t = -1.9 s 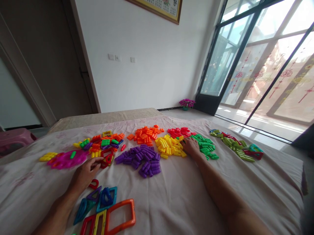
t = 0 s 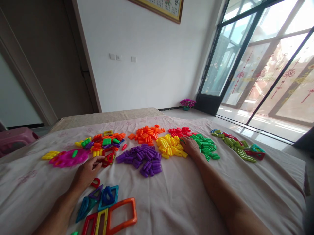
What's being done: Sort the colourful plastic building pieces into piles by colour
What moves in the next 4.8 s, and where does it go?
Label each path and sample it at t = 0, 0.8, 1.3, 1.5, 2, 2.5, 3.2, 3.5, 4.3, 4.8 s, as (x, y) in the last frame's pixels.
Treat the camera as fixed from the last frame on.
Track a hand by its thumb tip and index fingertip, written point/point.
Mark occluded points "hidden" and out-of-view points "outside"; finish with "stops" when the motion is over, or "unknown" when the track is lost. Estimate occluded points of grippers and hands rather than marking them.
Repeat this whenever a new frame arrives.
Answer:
heap of yellow tube pieces: (171, 146) (171, 146) (171, 146) (171, 146) (171, 146) (168, 146) (167, 146) (167, 146) (167, 146) (163, 147)
left hand: (102, 163)/(104, 158) (102, 163)/(104, 158) (101, 163)/(104, 158) (101, 163)/(104, 159) (102, 163)/(104, 158) (102, 163)/(105, 158) (102, 162)/(105, 158) (102, 163)/(105, 158) (102, 162)/(106, 154) (108, 166)/(112, 159)
right hand: (181, 142)/(180, 139) (182, 143)/(181, 139) (183, 143)/(182, 140) (186, 143)/(185, 141) (183, 140)/(179, 138) (176, 142)/(174, 137) (174, 144)/(173, 140) (174, 144)/(173, 140) (175, 143)/(173, 140) (167, 143)/(163, 141)

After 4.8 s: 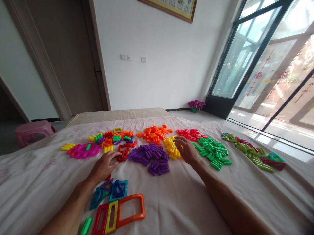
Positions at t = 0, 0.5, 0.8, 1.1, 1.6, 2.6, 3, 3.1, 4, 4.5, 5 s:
yellow ribbed block: (110, 148) (110, 148) (110, 148) (110, 148) (110, 148) (110, 148) (110, 148) (110, 148) (110, 148) (110, 153) (122, 150)
yellow ribbed block: (106, 149) (106, 149) (106, 149) (106, 149) (106, 149) (106, 149) (106, 149) (106, 149) (106, 151) (105, 152) (117, 154)
left hand: (117, 162)/(121, 155) (120, 161)/(121, 159) (120, 159)/(122, 154) (120, 159)/(123, 154) (119, 154)/(119, 146) (119, 153)/(118, 151) (123, 157)/(124, 156) (122, 155)/(124, 154) (111, 156)/(114, 153) (113, 155)/(114, 151) (117, 151)/(117, 149)
right hand: (176, 144)/(172, 142) (139, 162)/(133, 158) (135, 149)/(133, 146) (130, 146)/(133, 145) (126, 150)/(123, 148) (157, 137)/(154, 136) (123, 160)/(124, 157) (125, 157)/(126, 157) (142, 144)/(137, 143) (142, 148)/(136, 148) (136, 148)/(132, 146)

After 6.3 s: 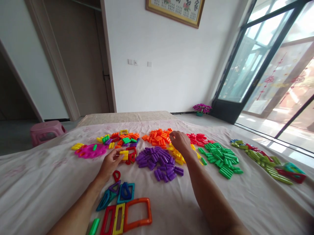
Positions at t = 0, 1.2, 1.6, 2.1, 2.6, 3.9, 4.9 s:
pink plastic toy plate: (91, 151) (91, 151) (91, 151) (91, 151) (90, 151) hidden (125, 170)
yellow ribbed block: (124, 155) (147, 146) (162, 145) stops
small green tube piece: (95, 148) (95, 148) (95, 148) (95, 148) (94, 147) hidden (130, 159)
left hand: (125, 154)/(124, 150) (128, 153)/(127, 149) (123, 154)/(123, 153) (120, 154)/(121, 152) (100, 152)/(101, 146) unknown
right hand: (171, 137)/(169, 136) (152, 146)/(149, 145) (164, 140)/(163, 141) (140, 160)/(138, 161) (138, 165)/(136, 164) (137, 163)/(136, 164) (138, 160)/(133, 151)

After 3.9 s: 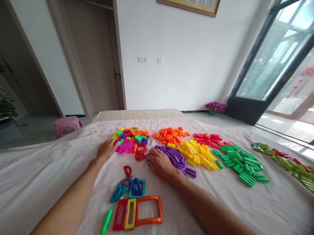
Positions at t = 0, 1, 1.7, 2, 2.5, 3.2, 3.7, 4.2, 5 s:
pink plastic toy plate: hidden (137, 167) (125, 169) (116, 171) (110, 157) (110, 157) (110, 157) (113, 156) (113, 155)
red magnetic frame tiles: (141, 153) (141, 153) (141, 153) (141, 153) (141, 153) (136, 156) (132, 159) stops
small green tube piece: hidden (140, 156) (175, 137) (213, 138) (212, 144) stops
orange ribbed block: (134, 148) (134, 148) (134, 148) (134, 148) (134, 148) (131, 150) (130, 150) (128, 151) (128, 151)
right hand: (148, 161)/(147, 161) (149, 158)/(144, 148) (176, 140)/(175, 138) (210, 138)/(212, 136) (171, 143)/(168, 140) (150, 161)/(151, 155) (150, 161)/(150, 154) (144, 147)/(145, 143) (149, 145)/(148, 141)

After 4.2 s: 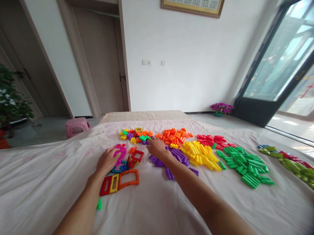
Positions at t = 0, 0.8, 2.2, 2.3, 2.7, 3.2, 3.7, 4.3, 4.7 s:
orange ribbed block: (132, 150) (132, 150) (134, 147) (137, 145) (152, 141) (165, 130) (169, 128) hidden hidden
right hand: (148, 147)/(148, 143) (152, 145)/(152, 141) (133, 146)/(133, 147) (136, 142)/(135, 143) (151, 137)/(151, 140) (167, 131)/(167, 130) (169, 131)/(172, 129) (160, 136)/(158, 132) (149, 150)/(145, 145)

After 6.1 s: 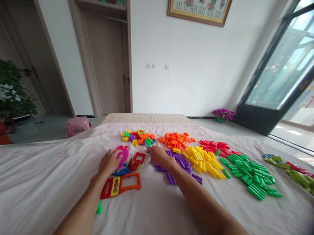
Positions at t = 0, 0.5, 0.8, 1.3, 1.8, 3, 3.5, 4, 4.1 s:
green ribbed block: (149, 143) (146, 146) (145, 148) hidden hidden (150, 146) (159, 138) (185, 143) (191, 144)
right hand: (153, 155)/(147, 154) (150, 149)/(145, 141) (146, 150)/(144, 146) (149, 150)/(149, 151) (147, 150)/(149, 149) (154, 148)/(151, 146) (161, 138)/(158, 136) (186, 143)/(184, 143) (191, 145)/(190, 143)

